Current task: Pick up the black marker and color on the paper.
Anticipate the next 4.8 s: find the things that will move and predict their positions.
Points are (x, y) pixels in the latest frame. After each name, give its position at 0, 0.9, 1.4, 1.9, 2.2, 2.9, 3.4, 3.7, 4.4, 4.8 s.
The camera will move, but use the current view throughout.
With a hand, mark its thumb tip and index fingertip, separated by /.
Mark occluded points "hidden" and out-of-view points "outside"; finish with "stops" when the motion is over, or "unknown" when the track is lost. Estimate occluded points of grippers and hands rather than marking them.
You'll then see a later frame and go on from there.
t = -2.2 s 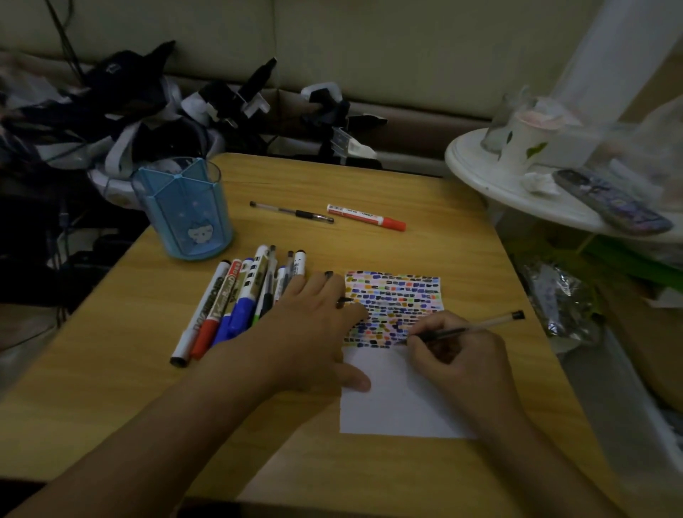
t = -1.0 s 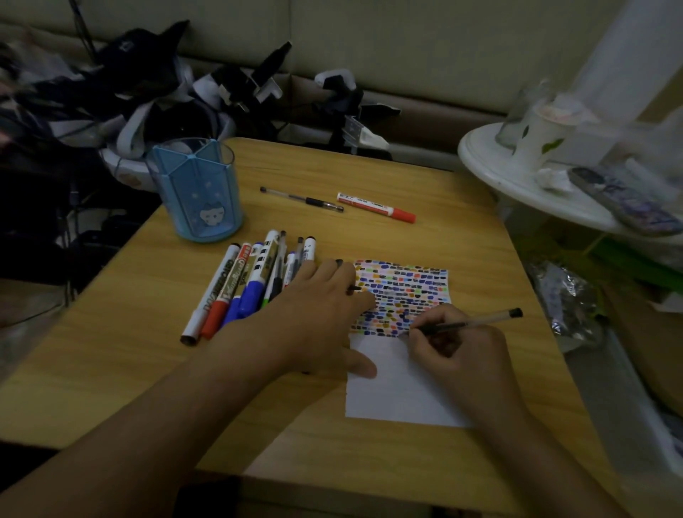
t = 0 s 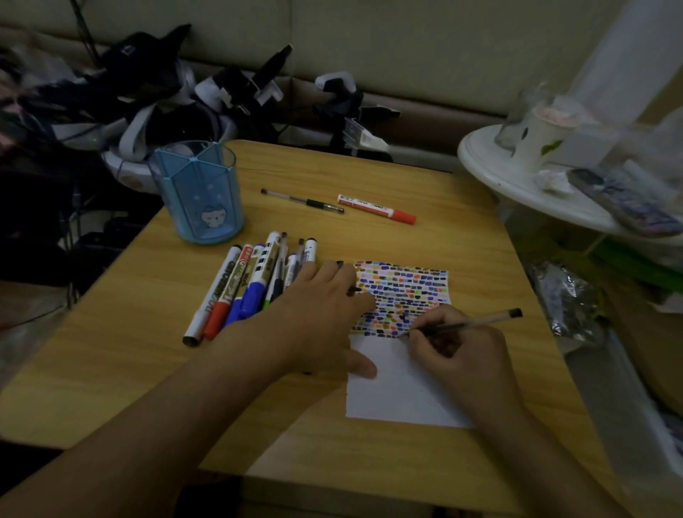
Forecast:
clear gel pen with black grip: (465, 324) (468, 323) (467, 322) (472, 309) (461, 302) (443, 300) (407, 297) (401, 296) (297, 239) (277, 275)
left hand: (384, 364)/(381, 294) (384, 364)/(381, 293) (384, 363)/(382, 293) (405, 326)/(407, 258) (412, 316)/(420, 269) (408, 306)/(428, 293) (393, 296)/(395, 298) (384, 290)/(386, 297) (291, 245)/(296, 252) (298, 266)/(303, 262)
right hand: (413, 335)/(409, 331) (413, 336)/(412, 333) (414, 336)/(413, 332) (422, 313)/(426, 307) (434, 294)/(433, 296) (421, 294)/(413, 295) (429, 290)/(423, 301) (423, 289)/(417, 300) (414, 289)/(396, 297) (392, 300)/(381, 305)

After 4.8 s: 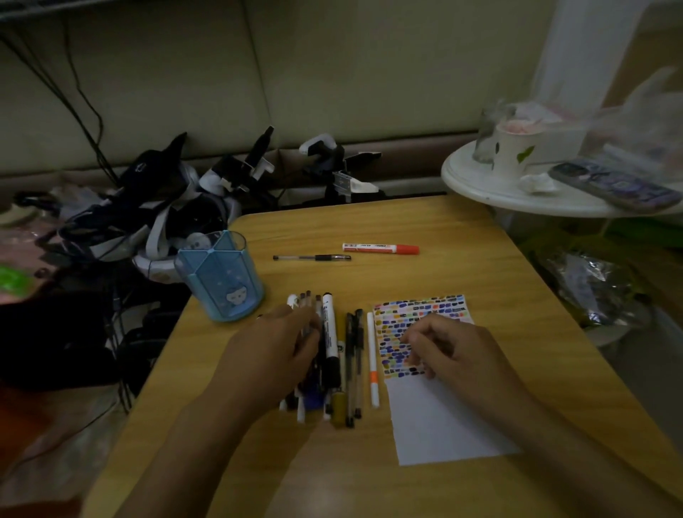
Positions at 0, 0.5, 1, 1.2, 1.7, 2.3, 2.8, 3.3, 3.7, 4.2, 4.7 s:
clear gel pen with black grip: (312, 257) (312, 257) (328, 256) (329, 264) (391, 276) (417, 315) (430, 303) (472, 309) (468, 324) (472, 337) (490, 342)
left hand: (318, 324)/(322, 318) (334, 278)/(339, 264) (325, 258)/(331, 249) (328, 259)/(332, 254) (393, 274)/(408, 267) (384, 317)/(394, 311) (405, 301)/(406, 250) (429, 338)/(436, 323) (441, 341)/(431, 355) (438, 348)/(429, 349) (423, 388)/(417, 329)
right hand: (412, 335)/(402, 343) (415, 334)/(407, 341) (438, 324)/(432, 329) (444, 322)/(439, 330) (454, 307)/(452, 273) (461, 323)/(455, 316) (443, 325)/(443, 325) (449, 305)/(441, 318) (439, 320)/(443, 344) (445, 327)/(437, 344) (450, 354)/(443, 351)

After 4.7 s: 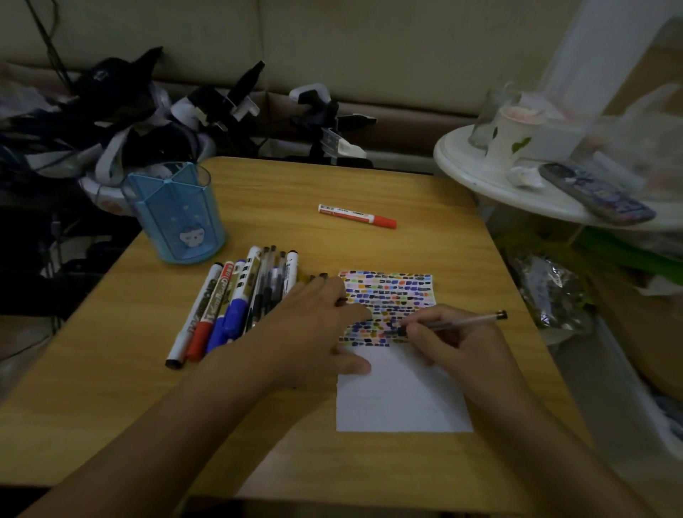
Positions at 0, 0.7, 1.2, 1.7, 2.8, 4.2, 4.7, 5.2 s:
clear gel pen with black grip: (450, 324) (453, 320) (454, 323) (454, 324) (458, 321) (460, 318) (453, 310) (441, 303)
left hand: (375, 360)/(380, 302) (375, 362)/(377, 304) (374, 362)/(376, 304) (373, 363)/(376, 305) (374, 362)/(377, 305) (375, 364)/(378, 308) (384, 320)/(388, 286) (397, 312)/(406, 288)
right hand: (408, 330)/(402, 326) (408, 328)/(405, 339) (406, 331)/(402, 340) (406, 331)/(403, 340) (407, 330)/(406, 340) (417, 323)/(416, 327) (426, 302)/(420, 303) (427, 297)/(424, 298)

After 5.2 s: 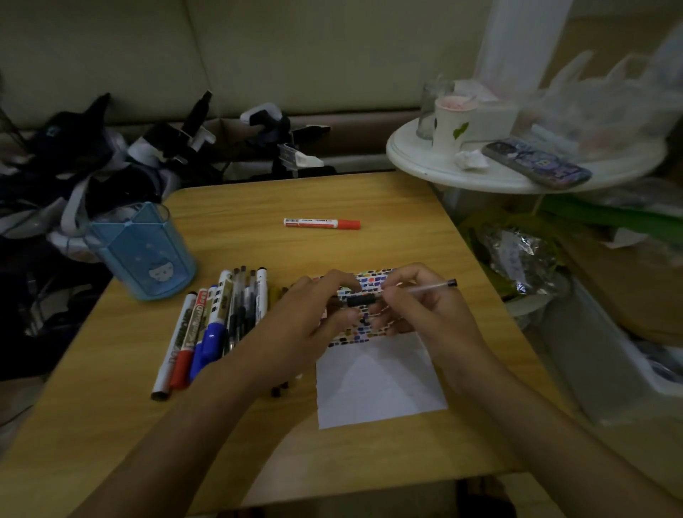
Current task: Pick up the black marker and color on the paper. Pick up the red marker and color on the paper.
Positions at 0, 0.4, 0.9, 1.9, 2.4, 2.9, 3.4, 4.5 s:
clear gel pen with black grip: (397, 293) (381, 292) (359, 300) (345, 291) (230, 287) (241, 299) hidden hidden
red and white marker: (321, 223) (321, 223) (321, 223) (321, 223) (321, 223) (321, 223) (321, 223) (335, 231)
left hand: (358, 308)/(365, 284) (346, 307)/(361, 300) (341, 304)/(343, 315) (311, 300)/(335, 283) (240, 294)/(240, 298) (244, 295)/(254, 284) (240, 286)/(249, 276) (337, 228)/(344, 217)
right hand: (384, 289)/(381, 291) (380, 289)/(378, 287) (374, 299)/(371, 302) (368, 285)/(360, 277) (354, 292)/(341, 302) (347, 302)/(336, 312) (353, 300)/(346, 316) (387, 296)/(376, 299)

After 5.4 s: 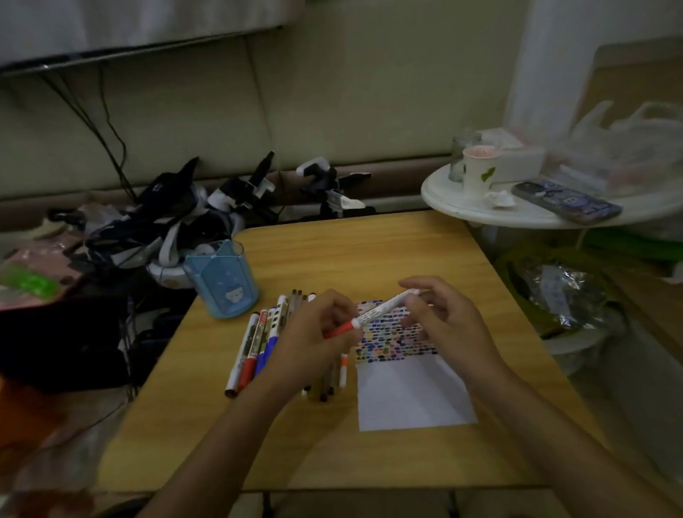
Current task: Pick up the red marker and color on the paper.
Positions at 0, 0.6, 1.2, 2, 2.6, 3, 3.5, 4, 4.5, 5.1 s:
red and white marker: (371, 314) (414, 321) (418, 327) (447, 328) (446, 331) (447, 331) (445, 332) (446, 331) (449, 330) (416, 314)
left hand: (361, 330)/(358, 314) (393, 335)/(392, 336) (411, 339)/(407, 348) (398, 378)/(389, 327) (398, 377)/(390, 325) (398, 376)/(390, 326) (398, 376)/(390, 325) (398, 377)/(390, 325) (396, 376)/(390, 322) (339, 349)/(332, 263)
right hand: (409, 296)/(402, 282) (397, 315)/(403, 335) (405, 318)/(407, 348) (423, 340)/(421, 337) (425, 340)/(422, 344) (425, 339)/(424, 343) (423, 340)/(422, 344) (424, 339)/(422, 342) (424, 339)/(425, 344) (397, 312)/(395, 314)

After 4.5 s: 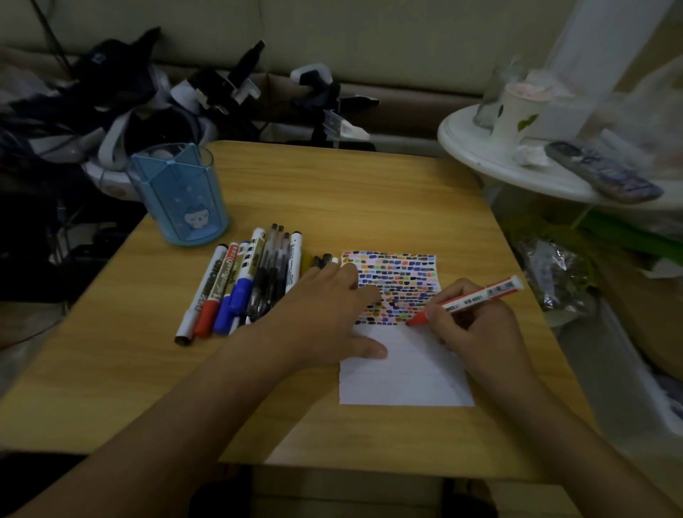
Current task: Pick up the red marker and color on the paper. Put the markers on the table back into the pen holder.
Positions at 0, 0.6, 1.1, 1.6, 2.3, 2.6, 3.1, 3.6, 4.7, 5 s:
red and white marker: (465, 302) (446, 277) (414, 294) (387, 295) (330, 279) (266, 279) outside outside hidden hidden
left hand: (388, 344)/(387, 280) (332, 309)/(342, 193) (342, 326)/(362, 221) (343, 318)/(375, 255) (321, 286)/(323, 297) (258, 285)/(270, 277) outside outside (160, 193)/(135, 153) (189, 206)/(155, 161)
right hand: (427, 305)/(428, 312) (418, 273)/(413, 275) (398, 288)/(394, 291) (369, 294)/(370, 291) (358, 254)/(348, 278) (304, 257)/(292, 282) (97, 349)/(86, 371) (22, 407)/(13, 428) (312, 302)/(303, 298) (323, 318)/(311, 299)

